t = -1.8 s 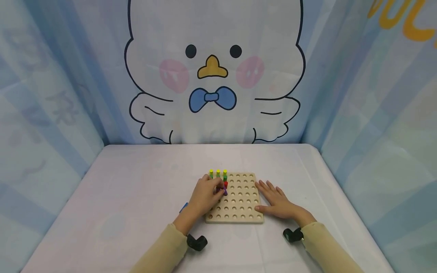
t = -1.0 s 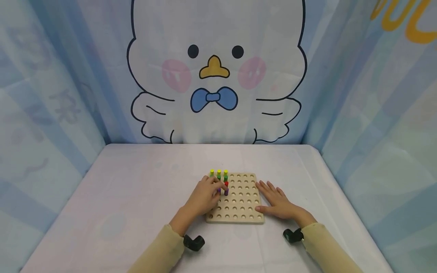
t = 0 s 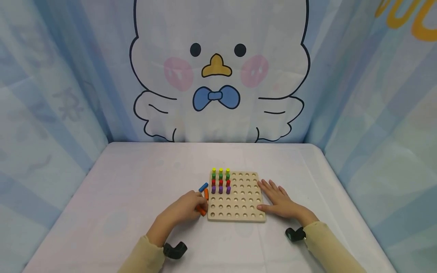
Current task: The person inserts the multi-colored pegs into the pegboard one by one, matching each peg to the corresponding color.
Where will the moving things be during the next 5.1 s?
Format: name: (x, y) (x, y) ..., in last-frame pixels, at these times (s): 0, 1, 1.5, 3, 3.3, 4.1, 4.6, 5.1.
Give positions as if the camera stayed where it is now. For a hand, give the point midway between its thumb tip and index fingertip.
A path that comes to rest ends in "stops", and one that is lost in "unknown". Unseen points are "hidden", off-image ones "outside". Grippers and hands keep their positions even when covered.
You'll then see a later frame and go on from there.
orange peg: (201, 211) (210, 197) stops
orange peg: hidden hidden hidden (205, 204) (204, 204) (209, 195) (219, 194) (220, 196)
left hand: (205, 212) (214, 197) (216, 194) (207, 203) (206, 203) (215, 195) (222, 191) (222, 193)

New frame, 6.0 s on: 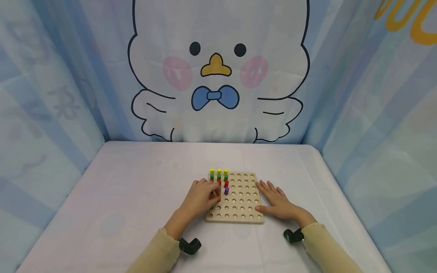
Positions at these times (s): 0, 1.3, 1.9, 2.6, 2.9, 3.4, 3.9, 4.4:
orange peg: hidden (204, 195) (204, 195) (212, 193) (215, 193) (221, 191) (226, 197) (226, 197)
left hand: (222, 196) (210, 193) (209, 192) (211, 193) (214, 187) (224, 190) (226, 193) (228, 196)

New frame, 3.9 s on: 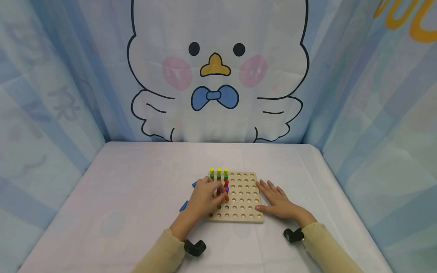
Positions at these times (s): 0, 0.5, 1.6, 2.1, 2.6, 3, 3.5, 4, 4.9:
blue peg: (184, 206) (184, 206) hidden hidden hidden (194, 198) (198, 195) (206, 198) (210, 203)
blue peg: hidden hidden hidden (190, 206) (191, 205) (201, 204) stops
left hand: (226, 193) (228, 195) (219, 195) (199, 206) (198, 206) (200, 199) (204, 195) (211, 199) (214, 200)

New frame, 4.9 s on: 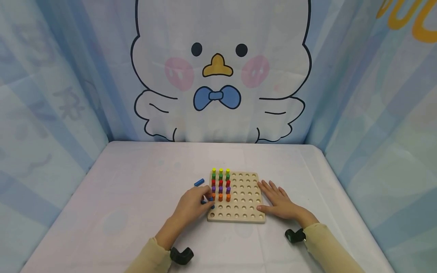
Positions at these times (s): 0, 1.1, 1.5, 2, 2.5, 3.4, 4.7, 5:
blue peg: (203, 202) (202, 203) (202, 207) (203, 196) (215, 197) (220, 205) stops
left hand: (216, 200) (206, 204) (205, 207) (208, 198) (218, 194) (222, 201) (206, 182) (203, 183)

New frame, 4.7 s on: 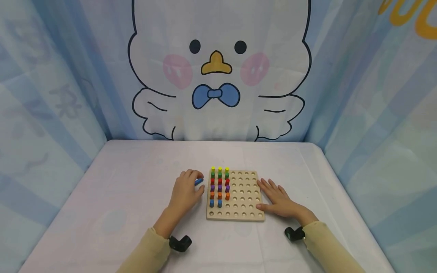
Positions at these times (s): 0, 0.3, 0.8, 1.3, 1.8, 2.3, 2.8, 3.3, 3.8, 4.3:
blue peg: (199, 181) (198, 182) (198, 181) (200, 182) (202, 180) (215, 185) (227, 199) (228, 204) stops
left hand: (205, 181) (202, 181) (199, 183) (199, 183) (205, 179) (215, 182) (228, 194) (230, 200) stops

